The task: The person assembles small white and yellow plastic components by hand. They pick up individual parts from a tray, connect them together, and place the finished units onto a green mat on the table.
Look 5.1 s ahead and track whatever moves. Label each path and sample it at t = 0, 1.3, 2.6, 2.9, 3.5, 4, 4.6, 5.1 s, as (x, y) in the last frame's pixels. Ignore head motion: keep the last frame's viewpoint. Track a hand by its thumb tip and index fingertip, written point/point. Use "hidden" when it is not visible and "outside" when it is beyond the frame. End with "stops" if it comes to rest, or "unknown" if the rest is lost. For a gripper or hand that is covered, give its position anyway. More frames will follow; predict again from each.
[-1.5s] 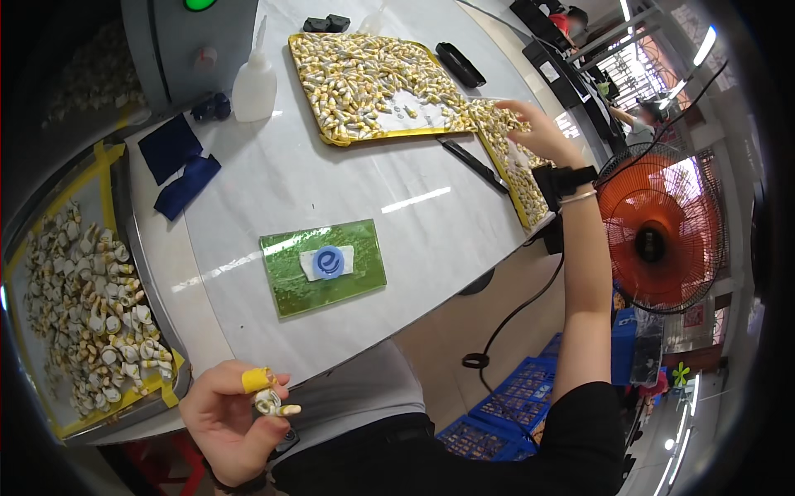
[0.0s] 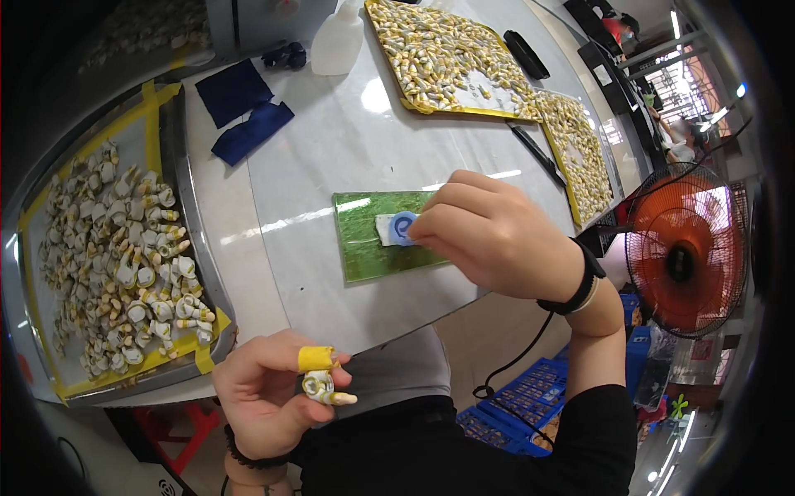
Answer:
white and yellow figurine body: (320, 388) (393, 416) (398, 414) (410, 427) (408, 415) (416, 416) stops
small white and yellow limb piece: hidden (398, 396) (386, 407) (401, 418) (404, 405) stops
left hand: (332, 411)/(317, 358) (401, 418)/(382, 396) (393, 417)/(385, 394) (404, 427)/(396, 410) (401, 423)/(396, 406) (409, 423)/(397, 407) (405, 421)/(412, 394) (408, 423)/(415, 402)
right hand: (445, 236)/(436, 226) (422, 387)/(415, 381) (411, 416)/(411, 398) (417, 431)/(426, 410) (426, 431)/(426, 404) (424, 429)/(433, 403) (434, 405)/(427, 395) (436, 405)/(430, 398)

